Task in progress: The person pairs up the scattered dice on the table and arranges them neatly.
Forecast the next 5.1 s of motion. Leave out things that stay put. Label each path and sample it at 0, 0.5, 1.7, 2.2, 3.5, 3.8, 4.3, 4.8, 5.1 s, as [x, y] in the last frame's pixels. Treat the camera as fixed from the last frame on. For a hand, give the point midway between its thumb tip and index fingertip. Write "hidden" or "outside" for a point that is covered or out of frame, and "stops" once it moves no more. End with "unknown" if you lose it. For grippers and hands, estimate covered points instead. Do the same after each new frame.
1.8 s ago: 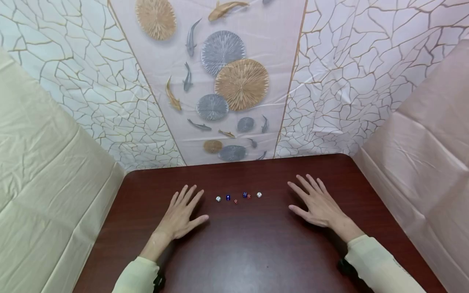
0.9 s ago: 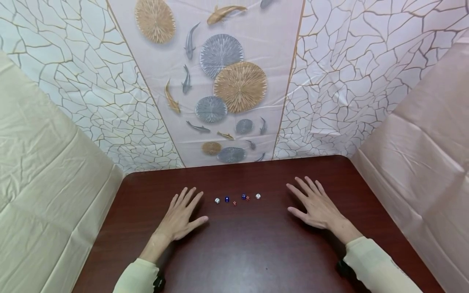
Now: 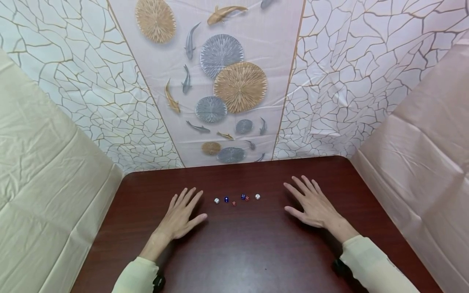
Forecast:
white die: [217, 200] [217, 200] [217, 200] [216, 201] [218, 205] [220, 209] [229, 219] [235, 232] [239, 238]
left hand: [209, 202] [212, 199] [221, 200] [222, 199] [223, 206] [225, 210] [233, 220] [240, 231] [244, 238]

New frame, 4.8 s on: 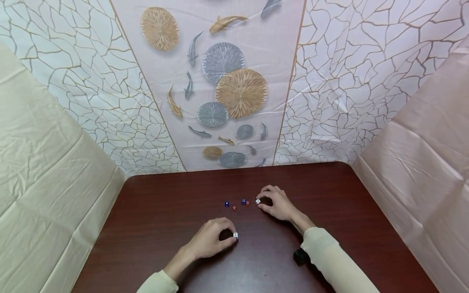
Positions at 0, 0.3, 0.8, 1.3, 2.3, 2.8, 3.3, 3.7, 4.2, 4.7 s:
white die: [235, 235] [239, 242] [240, 247] stops
white die: [258, 201] [258, 201] [258, 202] [258, 203] [260, 201] [260, 206] [260, 215] [257, 227] [254, 237] [247, 246]
left hand: [240, 235] [244, 242] [244, 246] [243, 247] stops
right hand: [262, 201] [262, 202] [262, 203] [263, 203] [264, 202] [264, 206] [264, 216] [262, 226] [258, 237] [251, 245]

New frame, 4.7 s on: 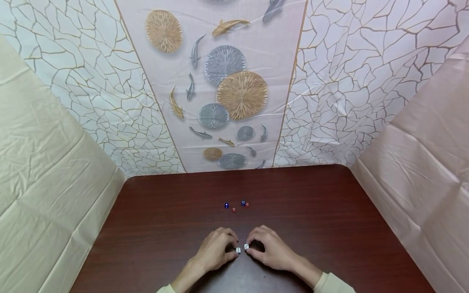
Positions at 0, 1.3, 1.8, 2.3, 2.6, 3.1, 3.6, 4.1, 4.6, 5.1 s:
left hand: [242, 251] [242, 251] [242, 250] [242, 250] [242, 250] [244, 249] [241, 239] [236, 226] [236, 216] [236, 212]

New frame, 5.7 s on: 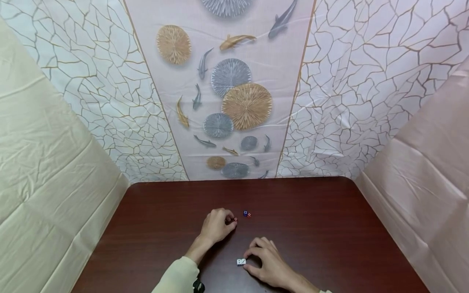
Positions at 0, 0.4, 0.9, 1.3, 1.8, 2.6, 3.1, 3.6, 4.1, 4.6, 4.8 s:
small red die: [236, 219] [236, 219] [236, 219] [236, 218] [235, 223] [236, 238] [237, 247] stops
left hand: [239, 220] [240, 219] [240, 219] [239, 219] [239, 223] [238, 236] [241, 246] stops

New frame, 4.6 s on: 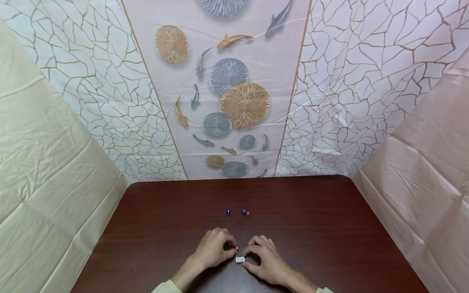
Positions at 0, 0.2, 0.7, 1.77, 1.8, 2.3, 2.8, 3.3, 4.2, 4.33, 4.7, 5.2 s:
small red die: [248, 213] [248, 213] [248, 213] [248, 213] [248, 213] [248, 213] [247, 213] [248, 213] [250, 217] [252, 220] [251, 231] [247, 242]
right hand: [246, 260] [246, 259] [248, 253] [257, 222] [257, 222] [255, 215] [253, 214] [252, 214] [255, 218] [256, 221] [255, 231] [251, 243]

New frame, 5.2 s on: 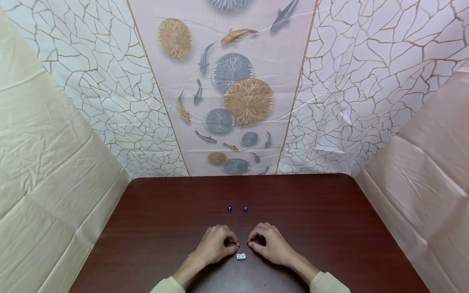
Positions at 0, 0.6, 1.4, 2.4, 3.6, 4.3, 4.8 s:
left hand: [242, 244] [242, 243] [241, 244] [242, 243] [239, 242] [238, 235] [234, 220]

